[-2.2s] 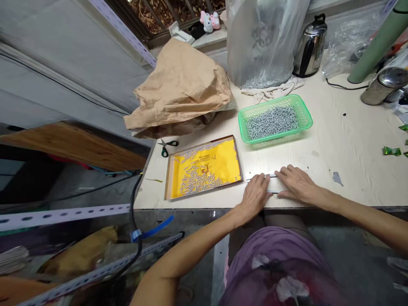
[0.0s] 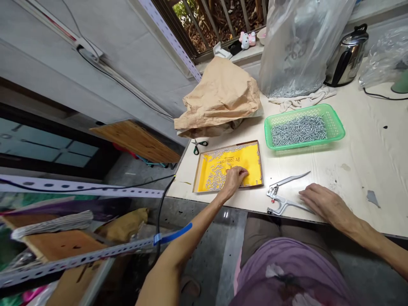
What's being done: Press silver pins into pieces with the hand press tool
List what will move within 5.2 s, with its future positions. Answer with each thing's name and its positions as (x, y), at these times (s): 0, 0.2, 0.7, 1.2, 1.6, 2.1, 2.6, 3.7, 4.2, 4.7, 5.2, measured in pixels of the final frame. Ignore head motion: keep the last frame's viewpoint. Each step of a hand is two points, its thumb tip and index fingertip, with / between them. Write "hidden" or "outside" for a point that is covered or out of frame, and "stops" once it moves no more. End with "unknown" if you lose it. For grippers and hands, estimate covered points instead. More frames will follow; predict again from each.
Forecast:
silver hand press pliers: (284, 196) (283, 195) (282, 194) (281, 194) (280, 193) (280, 195) (289, 192) (278, 191) (285, 182) (281, 198) (284, 195)
left hand: (245, 172)/(247, 174) (244, 174)/(246, 174) (262, 185)/(261, 189) (274, 204)/(269, 208) (276, 206)/(271, 209) (271, 204)/(268, 209) (290, 200)/(290, 179) (314, 229)/(311, 203) (252, 181)/(253, 184) (255, 177)/(255, 181) (265, 199)/(266, 203)
right hand: (303, 195)/(300, 197) (305, 197)/(301, 199) (301, 201)/(297, 201) (297, 203)/(294, 204) (292, 204)/(285, 178) (291, 200)/(288, 185) (297, 201)/(293, 182) (291, 174)/(291, 177) (263, 195)/(264, 197) (289, 174)/(289, 176) (295, 205)/(296, 209)

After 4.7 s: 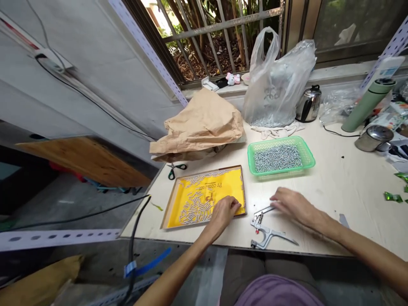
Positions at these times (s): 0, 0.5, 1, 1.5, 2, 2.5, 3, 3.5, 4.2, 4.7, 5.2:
silver hand press pliers: (265, 229) (267, 224) (266, 225) (266, 226) (267, 225) (268, 227) (279, 226) (277, 221) (270, 210) (264, 214) (266, 229)
left hand: (238, 205)/(238, 210) (248, 231)/(249, 235) (258, 235)/(249, 244) (259, 238)/(250, 244) (260, 238)/(251, 244) (261, 232)/(258, 230) (278, 235)/(277, 220) (280, 238)/(283, 221) (280, 285)/(283, 274) (213, 204)/(211, 205) (221, 207)/(221, 210)
right hand: (271, 201)/(271, 203) (279, 234)/(280, 240) (279, 234)/(278, 239) (279, 236)/(277, 238) (280, 235)/(271, 205) (282, 233)/(271, 216) (284, 230)/(283, 222) (284, 227)/(285, 214) (257, 239)/(259, 241) (254, 237)/(253, 239) (280, 181)/(277, 177)

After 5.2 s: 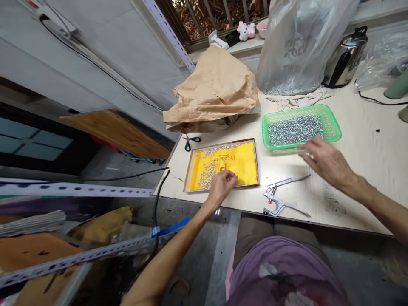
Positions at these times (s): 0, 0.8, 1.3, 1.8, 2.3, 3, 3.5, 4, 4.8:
silver hand press pliers: (280, 198) (280, 196) (279, 197) (279, 197) (293, 198) (280, 192) (285, 183) (281, 197) (279, 195)
left hand: (235, 177)/(236, 179) (269, 206)/(265, 209) (269, 206)/(266, 208) (270, 202)/(268, 200) (293, 208)/(295, 189) (300, 221)/(304, 204) (309, 237)/(304, 214) (263, 187)/(268, 182) (262, 199)/(262, 200)
right hand: (300, 153)/(295, 150) (293, 206)/(294, 212) (290, 207)/(288, 180) (293, 204)/(284, 186) (299, 206)/(297, 192) (303, 191)/(301, 187) (271, 198)/(271, 203) (288, 155)/(285, 157) (293, 206)/(288, 207)

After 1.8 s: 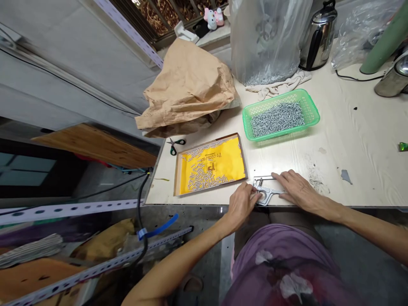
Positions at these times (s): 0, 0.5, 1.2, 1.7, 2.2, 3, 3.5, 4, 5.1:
silver hand press pliers: (266, 187) (280, 186) (268, 182) (272, 173) (267, 187) (267, 185) (267, 185) (267, 185) (279, 186)
left hand: (259, 193)/(257, 192) (281, 196)/(281, 177) (288, 207)/(291, 190) (298, 220)/(293, 199) (250, 179)/(254, 174) (250, 191)/(251, 192) (258, 193)/(253, 200) (259, 196)/(254, 201) (277, 194)/(281, 175)
right hand: (281, 191)/(270, 175) (286, 192)/(284, 180) (289, 178)/(287, 174) (258, 189)/(260, 193) (267, 145)/(265, 147) (280, 194)/(277, 195) (281, 195)/(277, 197) (283, 196)/(279, 197) (283, 197)/(278, 175)

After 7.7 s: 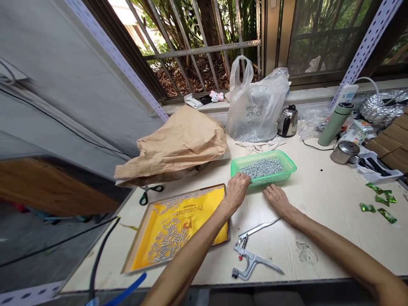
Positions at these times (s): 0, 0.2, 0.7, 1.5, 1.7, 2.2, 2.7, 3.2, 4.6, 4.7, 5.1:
yellow cardboard tray of pins: (180, 226) (180, 226) (180, 226) (188, 223) stops
left hand: (248, 181)/(247, 184) (247, 188)/(249, 191) (202, 210)/(206, 208) (141, 232)/(133, 229) (131, 244)/(138, 241) (124, 244)/(134, 238) (197, 223)/(198, 224) (206, 229)/(205, 234) (251, 264)/(246, 271) stops
right hand: (269, 194)/(264, 196) (266, 204)/(263, 208) unknown

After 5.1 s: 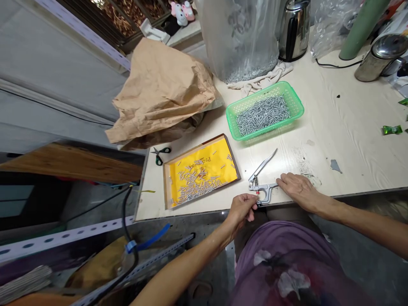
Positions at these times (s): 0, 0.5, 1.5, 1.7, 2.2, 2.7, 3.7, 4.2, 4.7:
silver hand press pliers: (264, 181) (264, 181) (273, 180) (277, 177) (274, 176) (261, 180) stops
left hand: (261, 194)/(258, 200) (262, 194)/(258, 201) (274, 187)/(273, 167) (277, 185)/(275, 172) (278, 183)/(276, 172) (295, 201)/(294, 185) (233, 175)/(235, 175) (261, 193)/(257, 198) (263, 195)/(257, 200)
right hand: (287, 184)/(280, 187) (273, 187)/(262, 161) (284, 187)/(276, 169) (283, 181)/(280, 172) (286, 182)/(280, 169) (271, 164)/(270, 165) (265, 175)/(264, 173) (287, 190)/(278, 194) (275, 188)/(265, 171)

